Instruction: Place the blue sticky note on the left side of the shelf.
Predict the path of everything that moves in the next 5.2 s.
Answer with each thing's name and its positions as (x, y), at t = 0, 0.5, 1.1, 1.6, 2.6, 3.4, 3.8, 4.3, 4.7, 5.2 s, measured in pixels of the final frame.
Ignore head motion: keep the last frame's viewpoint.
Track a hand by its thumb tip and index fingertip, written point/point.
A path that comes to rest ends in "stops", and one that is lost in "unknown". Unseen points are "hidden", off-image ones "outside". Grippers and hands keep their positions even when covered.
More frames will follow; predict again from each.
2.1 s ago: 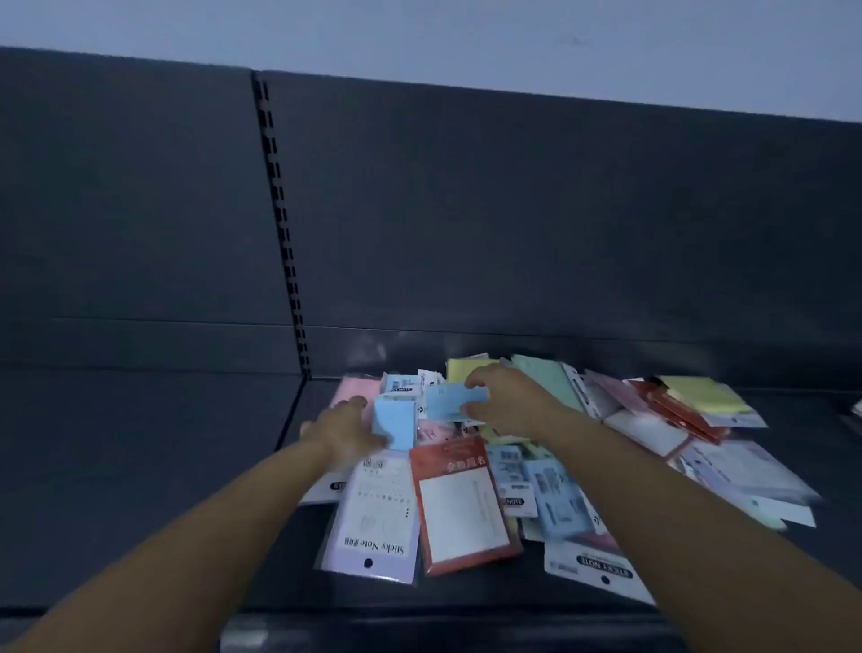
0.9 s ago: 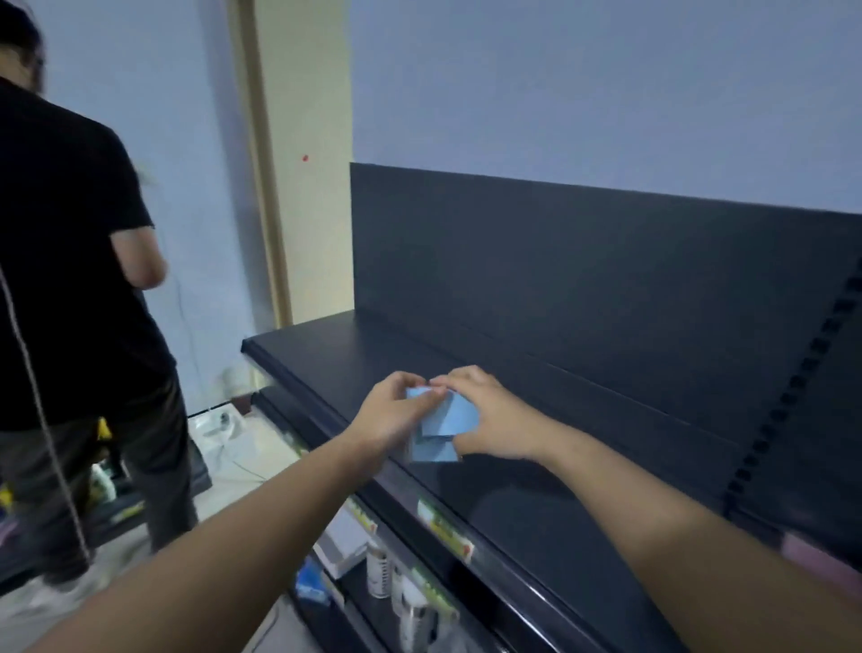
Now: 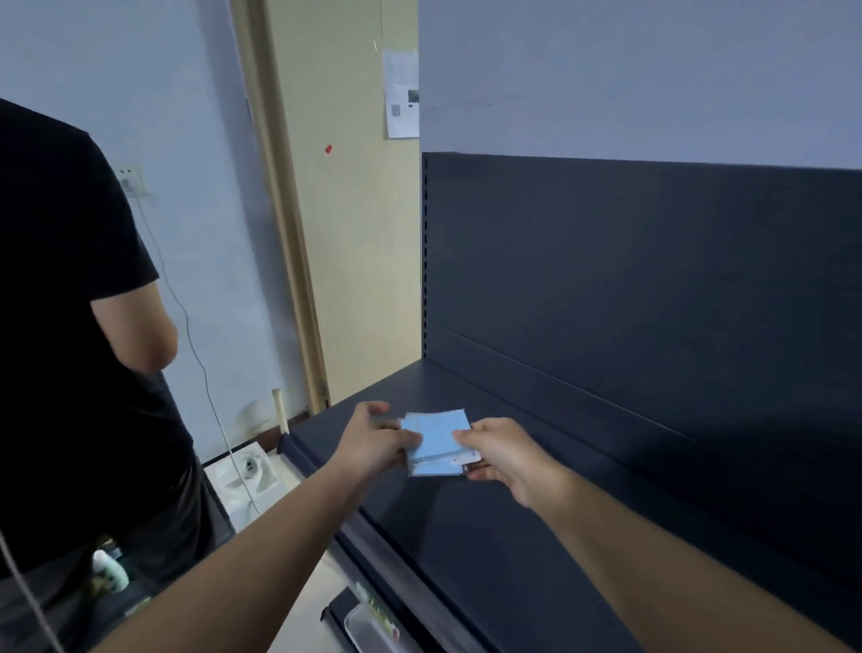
blue sticky note pack: (438, 432) (424, 382) hidden hidden hidden hidden hidden hidden (434, 378) (434, 378)
left hand: (419, 439)/(393, 410) (400, 377)/(407, 362) (442, 358)/(454, 343) outside unknown
right hand: (455, 433)/(454, 441) (427, 383)/(429, 382) (469, 396)/(473, 396) outside unknown

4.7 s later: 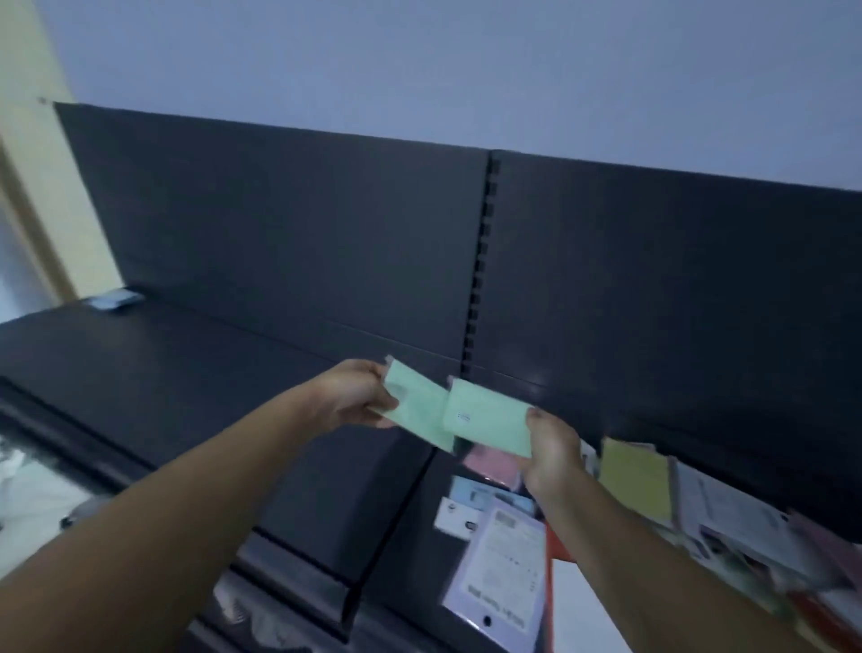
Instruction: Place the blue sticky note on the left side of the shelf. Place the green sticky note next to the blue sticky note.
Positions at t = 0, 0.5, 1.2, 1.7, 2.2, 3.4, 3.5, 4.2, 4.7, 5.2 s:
green sticky note pack: (490, 417) (147, 379) (91, 304) (155, 298) (170, 317) (160, 315) stops
green sticky note pack: (419, 404) (17, 400) (13, 323) (113, 307) (142, 312) hidden hidden hidden hidden hidden
left hand: (389, 405)/(404, 390) outside outside (98, 296)/(100, 293) (129, 309)/(143, 310) (242, 340)/(256, 333) (274, 376)/(291, 370) (501, 496)/(524, 499) (596, 475)/(609, 443) (621, 505)/(614, 462)
right hand: (526, 412)/(519, 408) (167, 361)/(167, 362) (116, 285)/(102, 291) (169, 280)/(174, 288) (179, 310)/(191, 315) (267, 376)/(279, 385) (298, 432)/(313, 442) outside (672, 570)/(690, 561) (690, 552)/(669, 512)

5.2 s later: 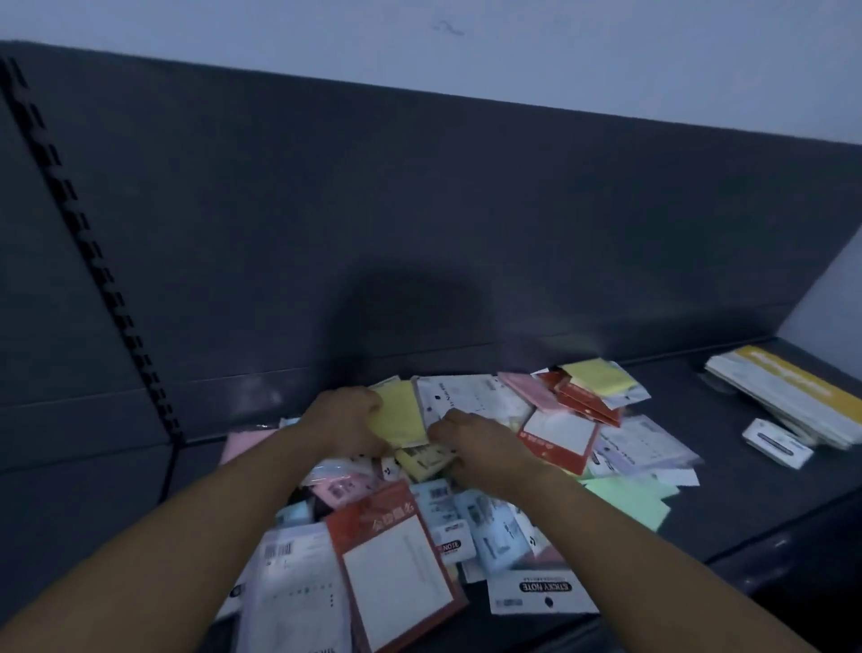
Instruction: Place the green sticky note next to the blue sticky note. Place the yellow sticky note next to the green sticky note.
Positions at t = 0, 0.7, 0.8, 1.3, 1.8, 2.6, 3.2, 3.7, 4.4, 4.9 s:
large yellow sticky note pack: (397, 413) (335, 370) (288, 373) outside hidden outside outside outside outside outside
small yellow sticky note pack: (426, 459) (400, 376) (356, 380) outside outside outside outside outside hidden hidden
left hand: (392, 448)/(375, 409) (311, 368)/(312, 380) (262, 373)/(272, 378) outside unknown
right hand: (452, 457)/(429, 431) (411, 381)/(415, 380) (367, 387)/(369, 386) outside outside outside outside outside outside outside

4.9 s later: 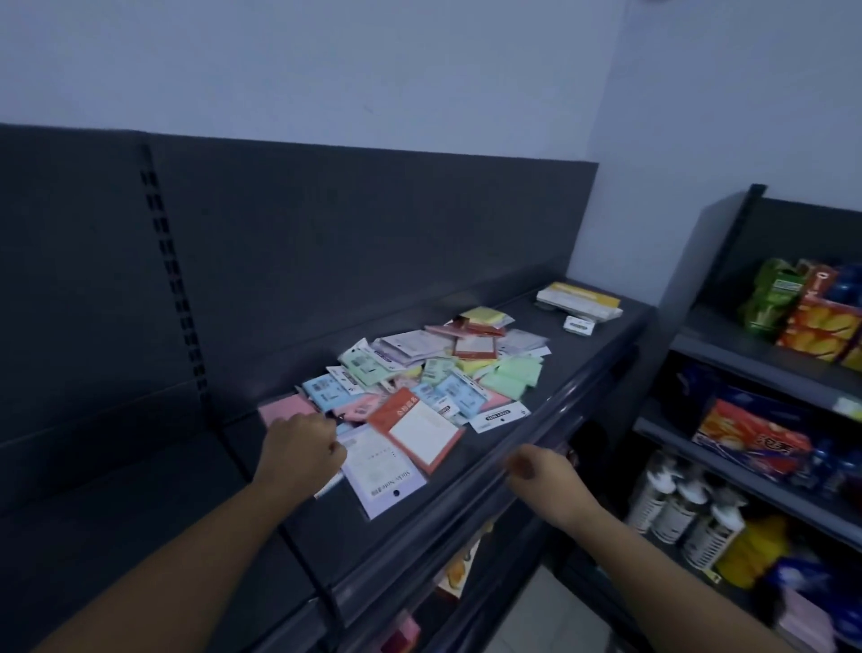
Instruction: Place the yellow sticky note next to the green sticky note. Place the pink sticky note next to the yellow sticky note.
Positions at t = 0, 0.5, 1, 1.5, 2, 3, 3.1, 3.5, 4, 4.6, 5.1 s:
plain pink sticky note pack: (284, 409) (284, 409) (296, 419) (299, 425) (260, 424) outside outside outside outside outside outside
pink sticky note pack with barcode: hidden hidden (362, 410) (370, 381) (339, 355) outside outside outside outside outside outside
left hand: (330, 441)/(322, 450) (307, 392)/(294, 397) (302, 427)/(273, 405) (303, 414)/(261, 391) (227, 405)/(221, 402) outside outside outside outside outside (56, 526)/(69, 527)
right hand: (512, 479)/(505, 474) (430, 408)/(419, 406) (365, 394)/(379, 399) (365, 384)/(380, 391) (344, 330)/(349, 341) outside outside outside outside outside (221, 504)/(233, 491)

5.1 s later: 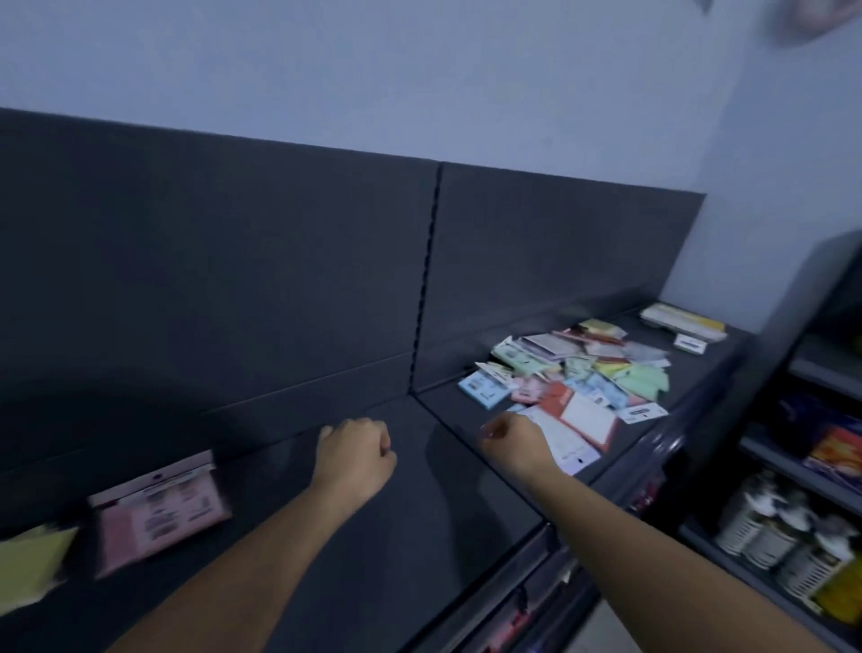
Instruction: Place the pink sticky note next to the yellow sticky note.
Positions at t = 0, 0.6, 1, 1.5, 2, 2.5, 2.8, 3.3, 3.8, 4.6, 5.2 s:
red and white note pack: (580, 415) (580, 415) (580, 415) (580, 415) (580, 415) (579, 415) (553, 383) (518, 381) (429, 410) (296, 483) (261, 483)
red and white note pack: (611, 351) (611, 351) (611, 351) (611, 351) (611, 349) (622, 337) (589, 364) (548, 364) (460, 397) (310, 468) (305, 468)
left hand: (389, 437)/(390, 440) (527, 409)/(529, 412) (560, 407)/(552, 400) (565, 389)/(552, 378) (564, 365)/(559, 367) (587, 391)/(569, 379) (555, 361)/(568, 362) (524, 360)/(529, 355) (450, 396)/(430, 401) (301, 486)/(286, 480) (389, 393)/(341, 376)
right hand: (482, 441)/(483, 434) (608, 417)/(607, 408) (624, 408)/(625, 403) (624, 376)/(620, 371) (621, 363)/(619, 363) (618, 335)/(623, 343) (583, 356)/(582, 362) (545, 352)/(528, 340) (454, 385)/(454, 395) (316, 452)/(319, 441) (436, 383)/(421, 380)

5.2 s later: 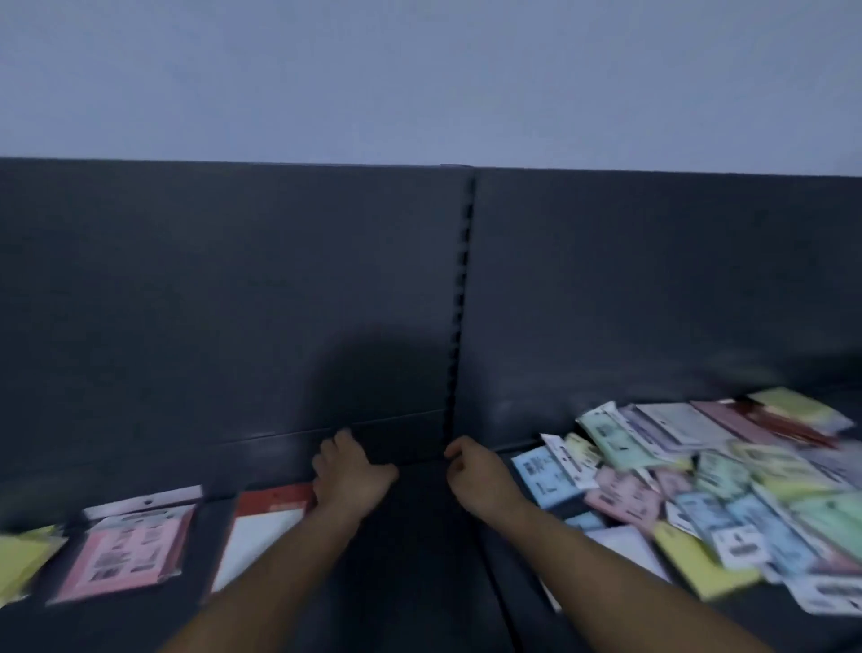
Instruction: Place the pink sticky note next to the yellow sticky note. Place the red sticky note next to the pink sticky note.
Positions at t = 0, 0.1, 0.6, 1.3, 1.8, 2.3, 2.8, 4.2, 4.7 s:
purple bordered note pack: outside outside outside outside outside outside (667, 400) (677, 436) (599, 480)
pale purple note pack: (683, 424) (683, 424) (683, 424) (683, 424) (683, 424) (683, 424) (680, 427) (645, 424) (574, 468)
left hand: (392, 464)/(347, 429) (466, 458)/(423, 417) (697, 488)/(669, 452) (743, 466)/(732, 445) (806, 439)/(802, 423) outside/(850, 368) (691, 399)/(681, 389) (712, 436)/(707, 426) (625, 482)/(627, 477)
right hand: (459, 461)/(446, 450) (545, 463)/(533, 449) outside outside outside outside (718, 404)/(709, 407) (704, 389)/(696, 401) (647, 503)/(599, 460)

